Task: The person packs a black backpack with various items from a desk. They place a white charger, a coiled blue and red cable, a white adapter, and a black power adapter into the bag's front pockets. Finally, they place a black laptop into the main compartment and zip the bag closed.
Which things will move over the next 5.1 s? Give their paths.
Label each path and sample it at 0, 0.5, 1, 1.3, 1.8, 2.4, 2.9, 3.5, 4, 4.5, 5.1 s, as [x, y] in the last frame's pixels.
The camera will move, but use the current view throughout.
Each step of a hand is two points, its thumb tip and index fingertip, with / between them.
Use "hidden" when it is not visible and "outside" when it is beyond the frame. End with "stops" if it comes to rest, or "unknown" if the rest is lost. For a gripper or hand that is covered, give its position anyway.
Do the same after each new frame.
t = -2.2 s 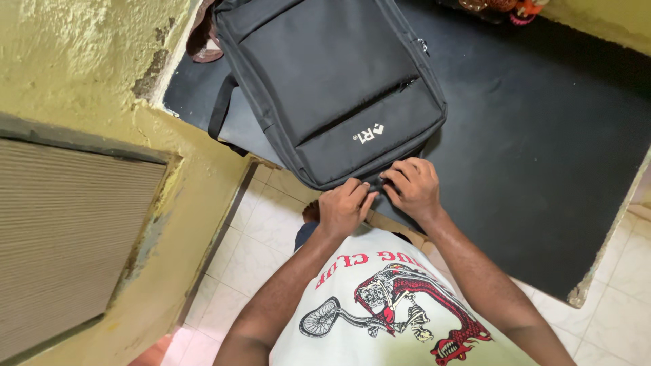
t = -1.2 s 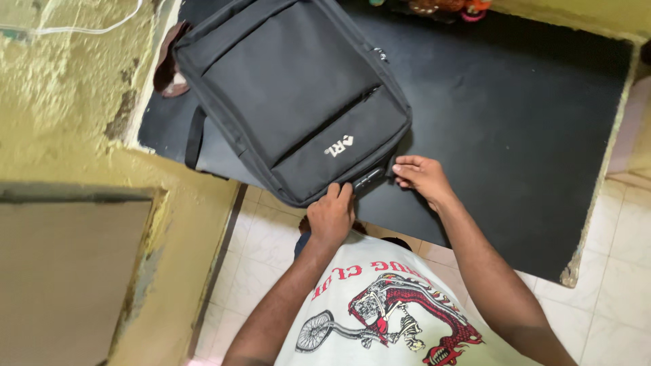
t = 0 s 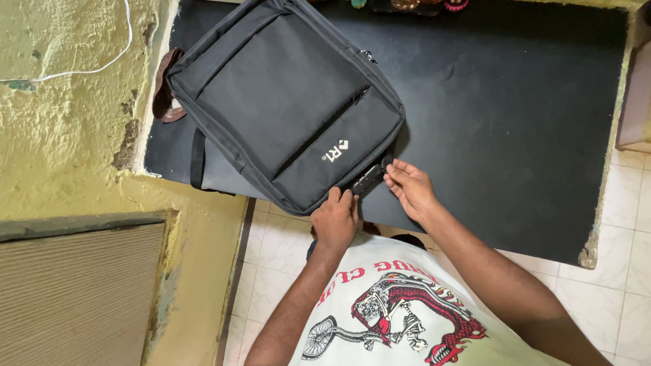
left hand: [356, 197]/[350, 197] [354, 196]/[352, 183] [355, 199]/[353, 184] [358, 201]/[356, 179] [381, 182]/[383, 160] [376, 178]/[377, 161] [376, 176]/[373, 161] [375, 176]/[377, 161] [355, 190]/[354, 179] [356, 220]/[349, 199] [350, 202]/[343, 207]
right hand: [390, 167]/[390, 164] [391, 164]/[390, 163] [390, 173]/[389, 166] [390, 172]/[385, 170] [387, 173]/[384, 172] [379, 163]/[382, 169] [380, 165]/[383, 171] [383, 165]/[390, 158] [389, 176]/[390, 174] [373, 198]/[373, 189] [357, 195]/[353, 187]

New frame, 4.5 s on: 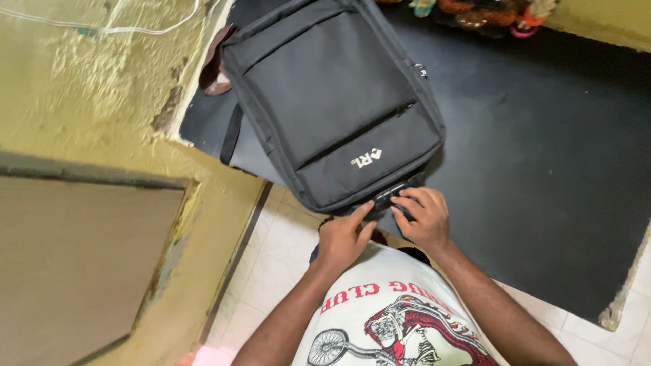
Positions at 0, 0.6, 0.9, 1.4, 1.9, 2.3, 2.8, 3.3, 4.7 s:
black backpack: [334, 104] [329, 109] [331, 107] [334, 103] [330, 112] [324, 109] [327, 102] [349, 91] [312, 112]
left hand: [373, 226]/[370, 204] [370, 207]/[361, 211] [370, 208]/[362, 210] [374, 211]/[370, 205] [317, 201]/[313, 192] [299, 201]/[293, 188] [267, 123]/[255, 116] [289, 169]/[285, 156] [327, 183]/[321, 183]
right hand: [394, 208]/[397, 199] [379, 202]/[377, 193] [380, 203]/[379, 192] [385, 203]/[381, 190] [418, 197]/[425, 176] [362, 195]/[368, 165] [312, 198]/[315, 152] [355, 162]/[368, 149] [328, 119]/[358, 100]

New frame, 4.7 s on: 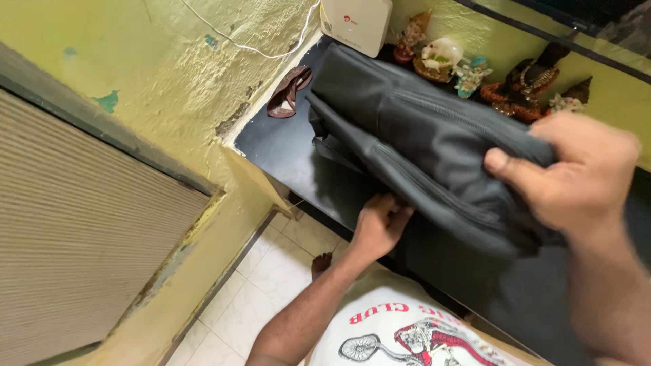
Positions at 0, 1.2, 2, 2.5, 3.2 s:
black backpack: [435, 148] [457, 168] [461, 189] [431, 202] [443, 167]
left hand: [406, 214]/[398, 212] [402, 223]/[400, 221] [325, 166]/[345, 163] [327, 162]/[347, 171] [312, 166]/[315, 167]
right hand: [488, 155]/[521, 147] [539, 156]/[568, 135] [582, 241]/[586, 211] [503, 307]/[490, 279] [453, 238]/[469, 201]

